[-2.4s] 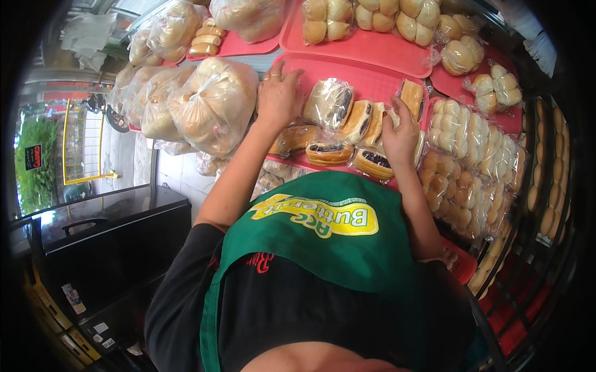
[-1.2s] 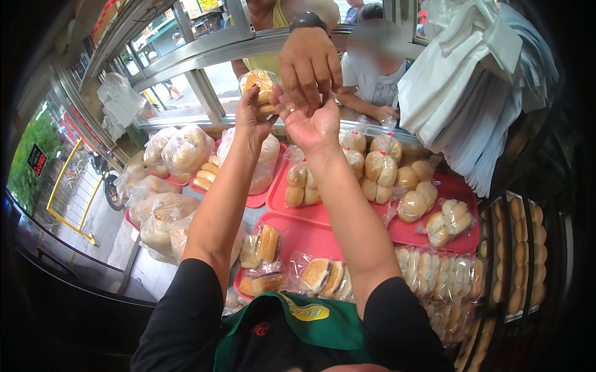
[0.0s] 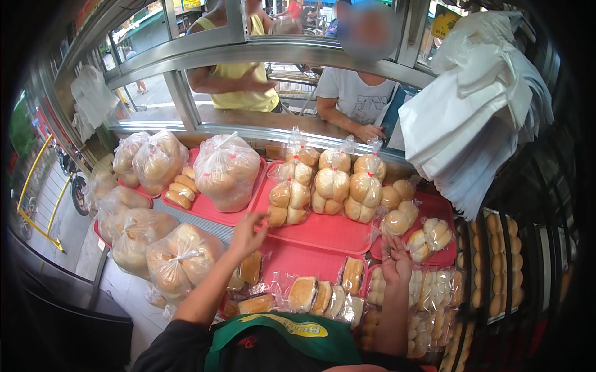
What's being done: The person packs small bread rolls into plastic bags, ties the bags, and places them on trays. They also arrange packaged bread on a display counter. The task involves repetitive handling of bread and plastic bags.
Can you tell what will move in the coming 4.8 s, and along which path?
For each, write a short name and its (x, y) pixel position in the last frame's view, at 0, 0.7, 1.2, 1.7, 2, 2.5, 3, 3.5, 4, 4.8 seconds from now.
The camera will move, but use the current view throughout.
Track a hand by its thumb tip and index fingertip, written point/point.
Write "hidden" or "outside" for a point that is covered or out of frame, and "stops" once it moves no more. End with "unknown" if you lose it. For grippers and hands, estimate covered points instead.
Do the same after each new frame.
silver coins: (392, 251) (355, 261) hidden hidden hidden hidden hidden hidden hidden hidden
left hand: (266, 227)/(266, 214) (267, 279)/(259, 256) (249, 289)/(243, 270) (240, 296)/(230, 274) stops
right hand: (393, 247)/(394, 236) (353, 245)/(350, 244) (327, 258)/(325, 258) (301, 230)/(309, 208) (284, 201)/(300, 172) (281, 196)/(299, 171) (292, 262)/(297, 260) (288, 267)/(296, 261) (287, 267)/(295, 260) (285, 264)/(296, 266)

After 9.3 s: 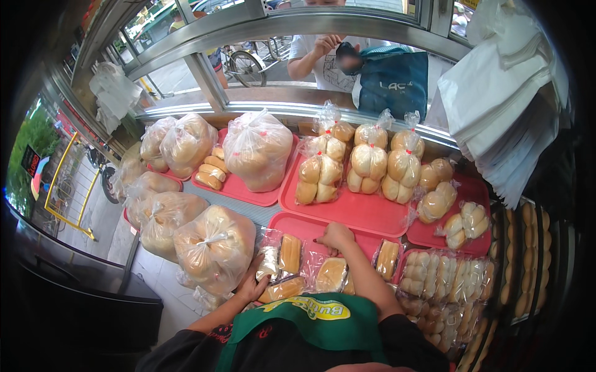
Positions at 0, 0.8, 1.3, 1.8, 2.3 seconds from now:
silver coins: (332, 252) (340, 244) (345, 239) stops
white plastic carrier bag: (482, 88) (482, 88) (490, 76) (489, 55) (489, 75)
left hand: (269, 277)/(261, 256) (268, 274)/(261, 253) (271, 272)/(263, 251) (274, 271)/(266, 250) (276, 267)/(268, 247)
right hand: (317, 241)/(328, 248) (328, 241)/(331, 234) (450, 122)/(472, 113) (444, 94)/(464, 85) (489, 93)/(497, 92)

